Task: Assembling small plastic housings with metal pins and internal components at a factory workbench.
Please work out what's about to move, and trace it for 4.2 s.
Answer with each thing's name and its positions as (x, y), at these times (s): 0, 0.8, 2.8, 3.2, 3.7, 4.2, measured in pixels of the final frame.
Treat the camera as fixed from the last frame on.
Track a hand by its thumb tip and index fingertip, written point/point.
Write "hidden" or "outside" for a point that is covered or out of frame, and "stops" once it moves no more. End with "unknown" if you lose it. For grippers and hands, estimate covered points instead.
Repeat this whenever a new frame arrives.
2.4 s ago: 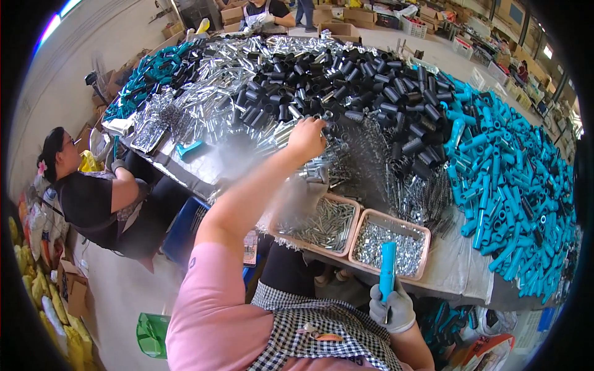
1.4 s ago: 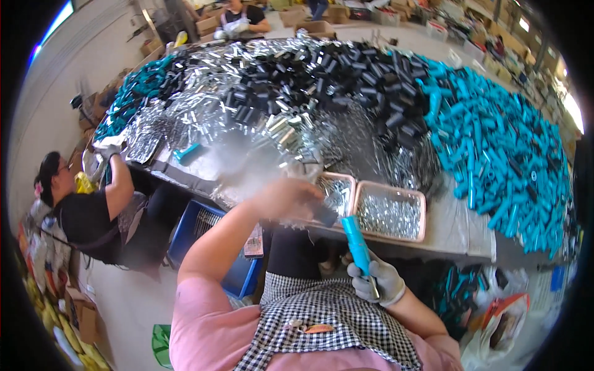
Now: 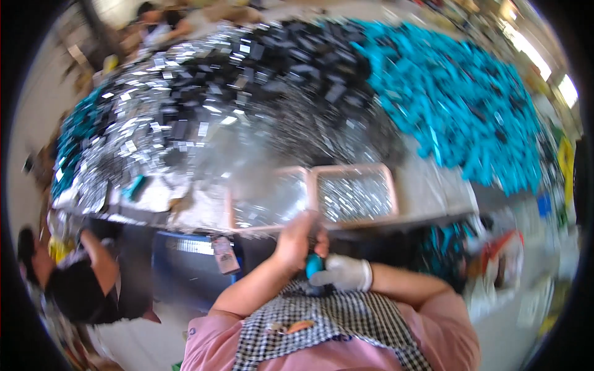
teal tube with metal barrel: (315, 267) (334, 275) (305, 263) (291, 274) (299, 302) (275, 241)
black plastic sleeve: (314, 243) (337, 257) (321, 257) (325, 272) (325, 300) (312, 249)
teal pistol-grip housing: hidden hidden (392, 261) (371, 274) (364, 285) (353, 266)
left hand: (304, 210)/(320, 219) (344, 269)/(347, 270) (311, 273)/(307, 260) (310, 282)/(307, 270) (312, 313)/(311, 305) (292, 245)/(290, 241)
right hand: (310, 282)/(305, 276) (414, 157)/(413, 139) (398, 281)/(374, 247) (372, 290)/(355, 271) (361, 299)/(349, 302) (349, 252)/(334, 251)

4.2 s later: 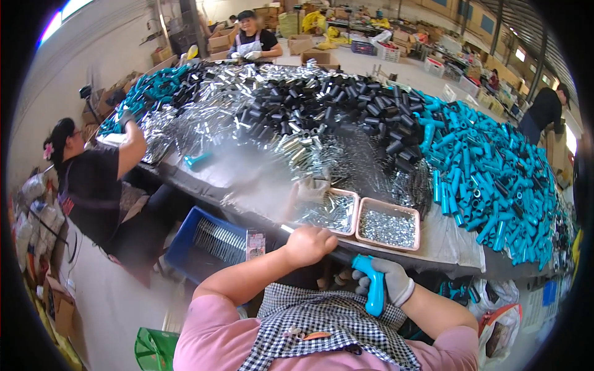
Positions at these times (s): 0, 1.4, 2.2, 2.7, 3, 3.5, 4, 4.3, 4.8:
teal tube with metal barrel: (313, 240) (333, 282) (321, 257) (316, 277) (302, 239) (313, 223) (330, 254) (335, 258) (353, 266)
black plastic sleeve: (342, 254) (348, 283) (335, 252) (332, 279) (323, 256) (311, 243) hidden hidden hidden
teal pistol-grip housing: (371, 275) (381, 283) (370, 239) (363, 281) (348, 274) (323, 257) (296, 279) (298, 285) hidden
left hand: (326, 248)/(325, 244) (337, 288)/(342, 281) (331, 270)/(331, 262) (317, 285)/(326, 275) (309, 242)/(313, 227) (309, 218)/(321, 224) (341, 244)/(343, 259) (348, 250)/(356, 251) (368, 268)/(369, 261)
right hand: (373, 261)/(358, 262) (400, 267)/(387, 244) (396, 234)/(386, 227) (362, 297)/(356, 266) (339, 294)/(338, 258) (390, 219)/(387, 208) (435, 189)/(433, 187) (433, 191)/(431, 185) (395, 246)/(392, 241)

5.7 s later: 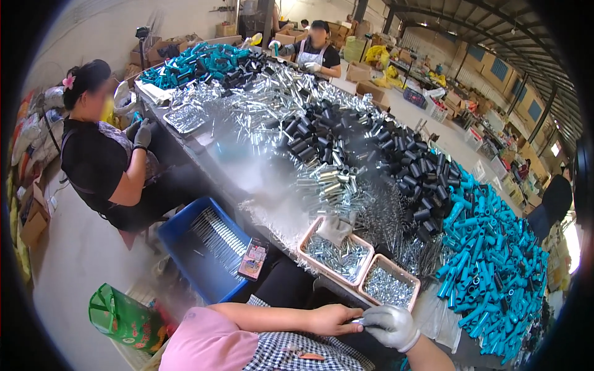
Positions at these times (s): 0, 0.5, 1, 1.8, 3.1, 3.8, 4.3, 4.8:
teal tube with metal barrel: (352, 322) (361, 327) (361, 331) (354, 335) (346, 326) (357, 339) stops
left hand: (361, 330)/(360, 320) (361, 335)/(362, 326) (362, 338)/(362, 328) (355, 341)/(355, 333) (341, 334)/(344, 327) (354, 347)/(356, 340) (359, 347)/(358, 339) (358, 349)/(359, 339)
right hand: (365, 330)/(364, 322) (367, 337)/(372, 315) (369, 338)/(376, 327) (363, 341)/(374, 333) (361, 333)/(364, 337) (362, 344)/(366, 341) (366, 346)/(372, 339) (368, 349)/(368, 352)

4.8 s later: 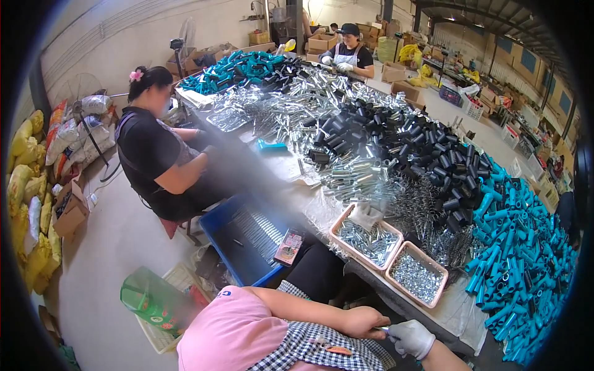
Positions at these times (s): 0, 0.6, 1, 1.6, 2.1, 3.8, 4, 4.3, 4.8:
teal tube with metal barrel: (379, 329) (357, 275) (365, 311) hidden hidden hidden hidden (358, 296) (393, 356)
black plastic sleeve: hidden (375, 300) (370, 317) hidden hidden hidden hidden (359, 303) outside
teal pistol-grip housing: hidden (391, 322) (379, 325) hidden hidden hidden hidden (363, 313) outside
left hand: (380, 338)/(383, 328) (345, 248)/(355, 254) (368, 304)/(372, 309) (346, 327)/(346, 333) (322, 267)/(321, 273) (340, 313)/(336, 309) (345, 310)/(344, 307) (357, 298)/(353, 315) (396, 322)/(402, 328)
right hand: (390, 338)/(390, 342) (378, 337)/(399, 299) (375, 323)/(372, 324) unknown

